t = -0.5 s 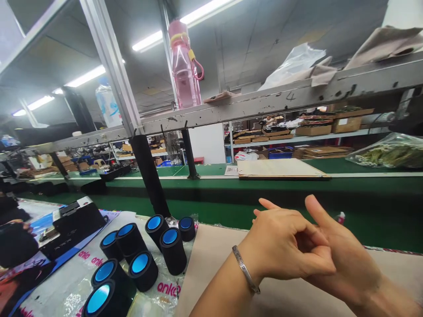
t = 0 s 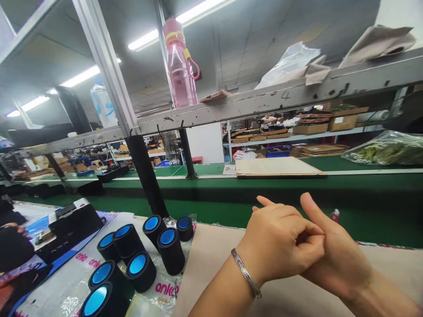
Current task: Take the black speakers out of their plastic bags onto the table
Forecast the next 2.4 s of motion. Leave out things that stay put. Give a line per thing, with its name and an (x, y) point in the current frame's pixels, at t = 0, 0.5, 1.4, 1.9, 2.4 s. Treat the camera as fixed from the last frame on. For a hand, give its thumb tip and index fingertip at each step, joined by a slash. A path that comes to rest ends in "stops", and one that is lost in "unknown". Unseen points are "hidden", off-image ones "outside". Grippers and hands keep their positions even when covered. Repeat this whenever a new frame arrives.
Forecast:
left hand: (315, 234)/(319, 240) (315, 240)/(317, 243) (322, 235)/(324, 239) (308, 237)/(312, 242) (312, 229)/(320, 231)

